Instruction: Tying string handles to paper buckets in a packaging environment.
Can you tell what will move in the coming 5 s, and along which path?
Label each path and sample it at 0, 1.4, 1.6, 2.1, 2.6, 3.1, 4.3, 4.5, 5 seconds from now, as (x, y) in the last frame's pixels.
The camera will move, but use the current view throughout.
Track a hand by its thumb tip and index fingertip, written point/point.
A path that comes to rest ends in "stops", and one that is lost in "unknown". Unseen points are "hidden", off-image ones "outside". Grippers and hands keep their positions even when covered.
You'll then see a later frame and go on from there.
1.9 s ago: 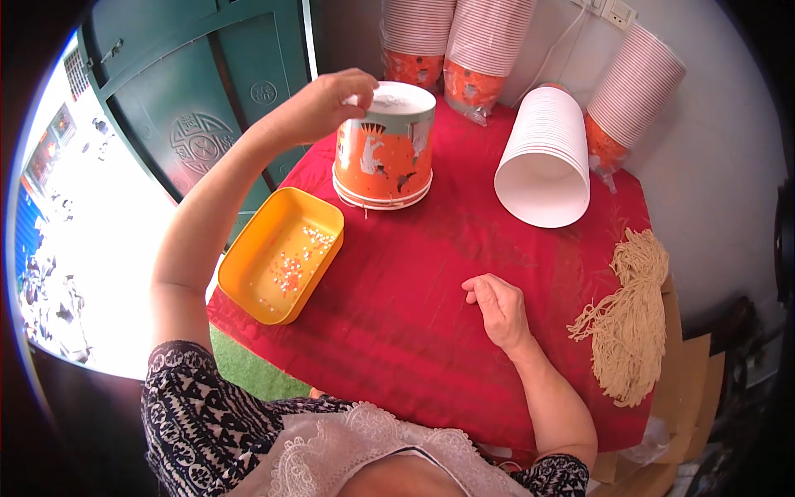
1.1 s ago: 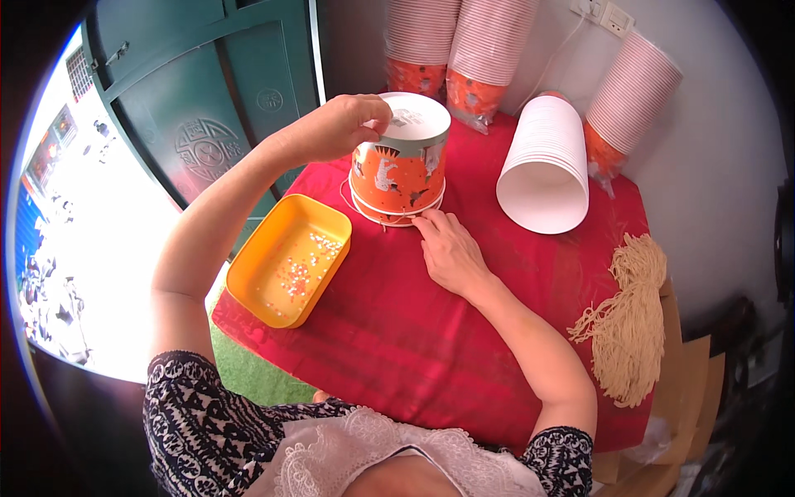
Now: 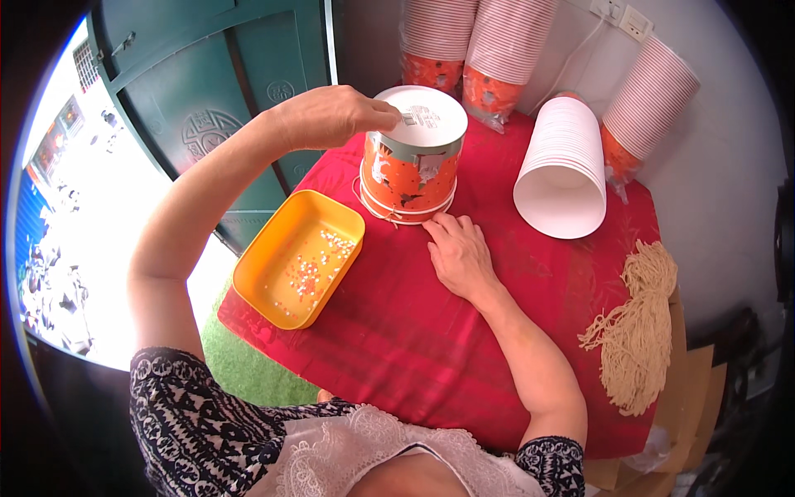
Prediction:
orange printed paper bucket: (559, 200) (559, 200) (559, 200) (559, 200) (559, 200) (547, 193) (546, 234) (531, 248) (473, 254)
left hand: (358, 120)/(387, 125) (366, 129)/(378, 131) (366, 133)/(380, 134) (370, 135)/(383, 134) (362, 133)/(375, 125) (490, 183)/(478, 172) (480, 240)/(494, 217) (477, 271)/(496, 217) (424, 247)/(411, 167)
right hand: (433, 246)/(430, 224) (434, 245)/(429, 224) (434, 246)/(429, 225) (439, 241)/(439, 235) (555, 243)/(556, 241) (580, 216)/(594, 213) (583, 265)/(578, 275) (565, 273)/(556, 272) (530, 292)/(505, 312)

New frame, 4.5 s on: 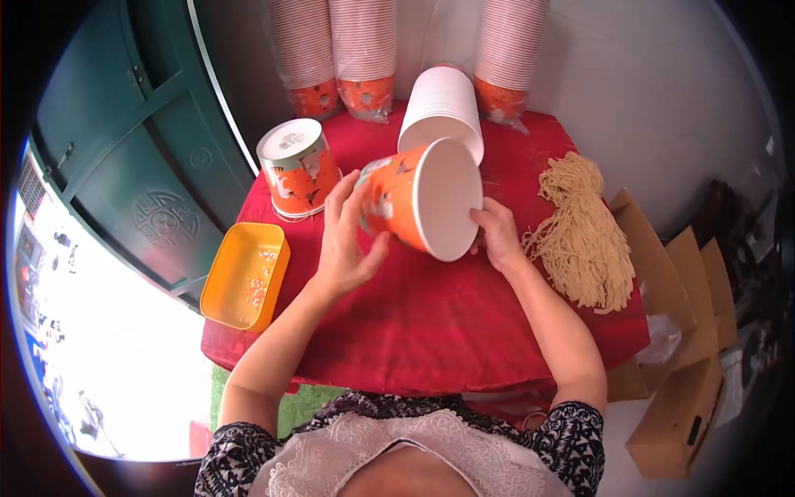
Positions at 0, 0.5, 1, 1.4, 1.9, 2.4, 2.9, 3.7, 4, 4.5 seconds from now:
orange printed paper bucket: (425, 199) (367, 218) stops
left hand: (382, 234)/(370, 182) (322, 225)/(302, 175) (304, 222)/(290, 182) (394, 314)/(398, 297) (418, 324)/(418, 317) (419, 322)/(416, 317) (419, 320)/(416, 317) (520, 229)/(516, 228) (524, 228)/(517, 229) (528, 234)/(516, 239)
right hand: (473, 210)/(465, 213) (424, 229)/(418, 256) (518, 233)/(517, 233) (550, 247)/(546, 244) (566, 234)/(553, 225) (560, 236)/(548, 230) (548, 249)/(538, 246) (544, 251)/(528, 247) stops

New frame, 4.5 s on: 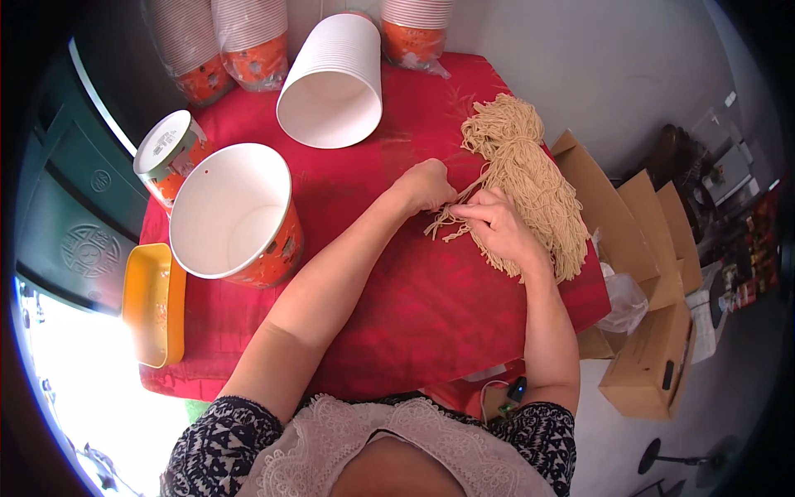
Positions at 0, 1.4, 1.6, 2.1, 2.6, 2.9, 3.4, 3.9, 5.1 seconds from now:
left hand: (454, 196)/(440, 205) (393, 148)/(389, 149) (399, 148)/(399, 147) (399, 159)/(392, 155) (417, 172)/(406, 187) (413, 169)/(411, 170) (421, 181)/(415, 179) (421, 168)/(422, 167) (364, 294)/(352, 292)
right hand: (473, 221)/(455, 217) (481, 206)/(467, 197) (483, 217)/(467, 213) (479, 223)/(467, 227) (484, 215)/(471, 216) (483, 214)/(470, 215) (483, 215)/(468, 215) (475, 215)/(463, 217) (449, 207)/(451, 202)

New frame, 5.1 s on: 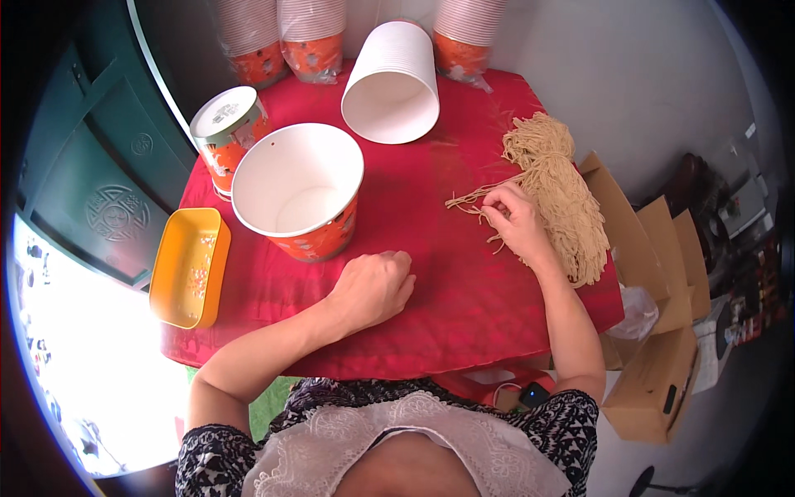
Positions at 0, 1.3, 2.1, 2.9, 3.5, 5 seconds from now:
piece of beige string: hidden (496, 182) (438, 225) (440, 260) (444, 245) (439, 249)
left hand: (407, 279)/(395, 276) (405, 291)/(396, 286) (370, 259)/(370, 279) (336, 305)/(332, 316) (277, 251)/(274, 256) (336, 215)/(339, 213)
right hand: (489, 208)/(490, 203) (443, 209)/(446, 210) (381, 261)/(384, 258) (347, 308)/(356, 311) (361, 252)/(375, 262) (347, 223)/(353, 236)

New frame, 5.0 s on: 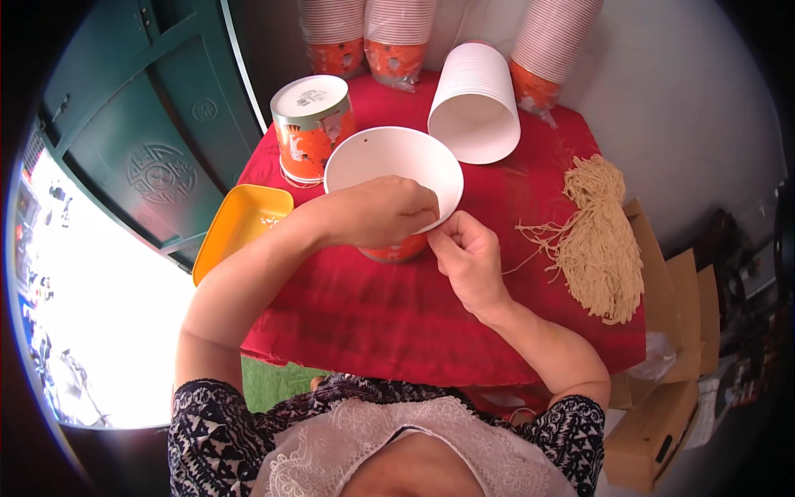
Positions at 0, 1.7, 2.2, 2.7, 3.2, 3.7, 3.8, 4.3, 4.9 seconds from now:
orange printed paper bucket: (394, 186) (366, 197) (367, 196) (370, 194) (372, 191) (373, 190) stops
piece of beige string: (513, 270) (506, 268) (493, 255) (495, 245) (507, 245) (498, 246) stops
left hand: (426, 222)/(425, 221) (409, 227)/(406, 234) (409, 221)/(408, 233) (415, 236)/(413, 235) stops
right hand: (432, 231)/(436, 244) (418, 222)/(429, 231) (420, 239)/(423, 244) (423, 224)/(419, 232) (441, 233)/(429, 227) (426, 231)/(419, 218) (424, 230)/(421, 219) (427, 225)/(421, 214) (424, 233)/(427, 231)

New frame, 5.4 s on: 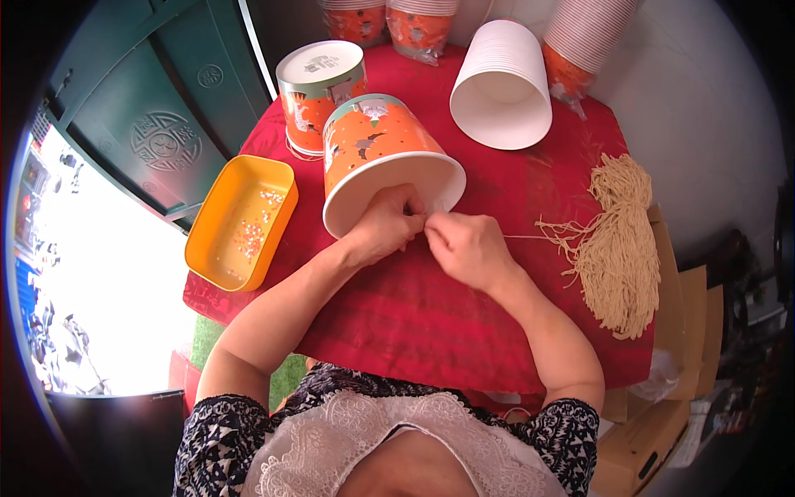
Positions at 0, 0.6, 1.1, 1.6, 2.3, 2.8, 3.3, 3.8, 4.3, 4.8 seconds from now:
piece of beige string: (514, 236) (419, 272) (415, 269) (412, 262) (416, 269) (417, 268) (417, 270) (428, 269) stops
left hand: (423, 219)/(419, 220) (420, 226)/(418, 223) (421, 221)/(419, 220) (420, 221)/(418, 219) (421, 221)/(417, 222) (422, 220)/(417, 219) (420, 223)/(418, 221) (421, 222)/(427, 213) (415, 215)/(418, 205) (417, 211)/(416, 198)
right hand: (426, 234)/(435, 233) (445, 212)/(450, 215) (425, 232)/(441, 231) (423, 242)/(432, 242) (441, 213)/(451, 229) (431, 225)/(440, 233) (440, 211)/(446, 213) (442, 208)/(440, 201) (442, 209)/(437, 194) (444, 207)/(437, 194)

